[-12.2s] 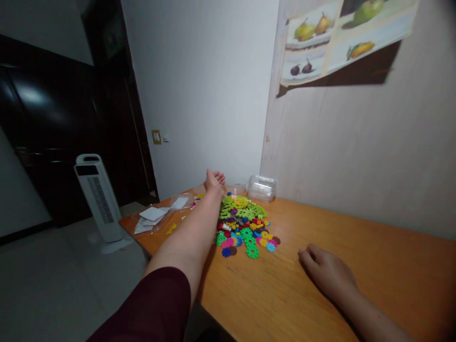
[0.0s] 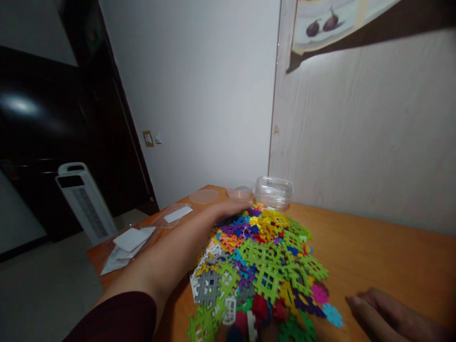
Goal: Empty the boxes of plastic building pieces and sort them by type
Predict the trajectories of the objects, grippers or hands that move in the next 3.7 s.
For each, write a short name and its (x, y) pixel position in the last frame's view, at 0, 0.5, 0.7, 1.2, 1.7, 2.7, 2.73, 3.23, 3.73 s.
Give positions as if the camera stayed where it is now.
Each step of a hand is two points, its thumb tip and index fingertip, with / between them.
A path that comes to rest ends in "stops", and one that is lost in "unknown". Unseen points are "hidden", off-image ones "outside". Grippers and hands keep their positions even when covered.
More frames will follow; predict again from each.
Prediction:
pile of colorful plastic building pieces: (260, 266) (263, 265) (264, 267) (265, 272) (273, 284) (276, 272) (276, 272) (278, 280) (296, 296)
left hand: (256, 204)/(254, 211) (256, 193)/(254, 199) unknown

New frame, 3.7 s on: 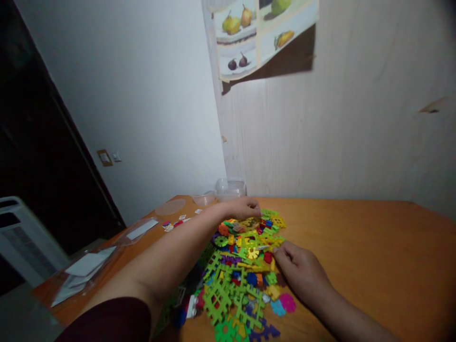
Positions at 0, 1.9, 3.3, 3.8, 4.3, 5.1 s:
pile of colorful plastic building pieces: (241, 271) (234, 266) (232, 264) (229, 266) (230, 269) (231, 276)
left hand: (264, 217)/(257, 219) (192, 214)/(196, 222) (192, 202)/(191, 208) (198, 196)/(207, 211) unknown
right hand: (276, 250)/(283, 268) (281, 248)/(281, 242) unknown

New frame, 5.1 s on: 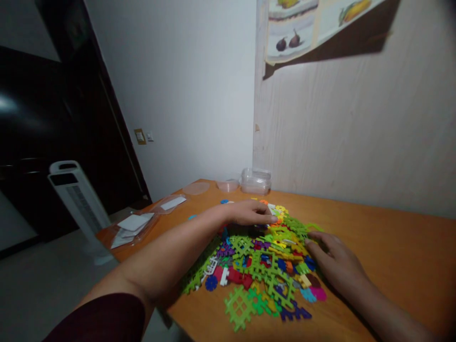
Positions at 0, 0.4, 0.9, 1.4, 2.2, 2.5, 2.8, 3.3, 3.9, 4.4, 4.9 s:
pile of colorful plastic building pieces: (260, 255) (256, 255) (253, 255) (255, 248) (256, 246) (258, 248) (259, 247) (257, 241) (260, 242) (258, 244) (255, 240)
left hand: (280, 223)/(268, 226) (222, 245)/(221, 214) (222, 318)/(216, 236) unknown
right hand: (308, 241)/(307, 237) (309, 239)/(308, 236) (305, 240)/(308, 229) (270, 332)/(257, 268) (281, 263)/(278, 246) (287, 251)/(288, 238) (277, 281)/(270, 259) (258, 311)/(257, 297) (287, 249)/(286, 248) (274, 269)/(275, 239) (279, 264)/(276, 239)

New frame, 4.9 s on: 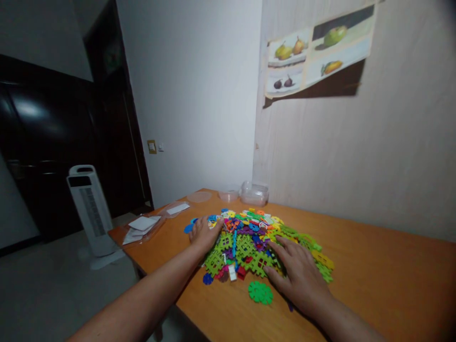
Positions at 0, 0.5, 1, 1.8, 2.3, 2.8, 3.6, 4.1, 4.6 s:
small yellow plastic building piece: hidden hidden hidden hidden hidden hidden (292, 239) (322, 229) hidden
left hand: (221, 219)/(210, 219) (219, 210)/(216, 211) (271, 230)/(269, 224) (263, 238)/(267, 236) (266, 238)/(269, 239) (270, 244)/(269, 247) stops
right hand: (270, 266)/(269, 244) (282, 255)/(283, 237) (283, 257)/(288, 243) (311, 237)/(308, 233) (315, 234)/(312, 234) (284, 245)/(290, 239) (293, 243)/(296, 250) (325, 220)/(325, 226) unknown

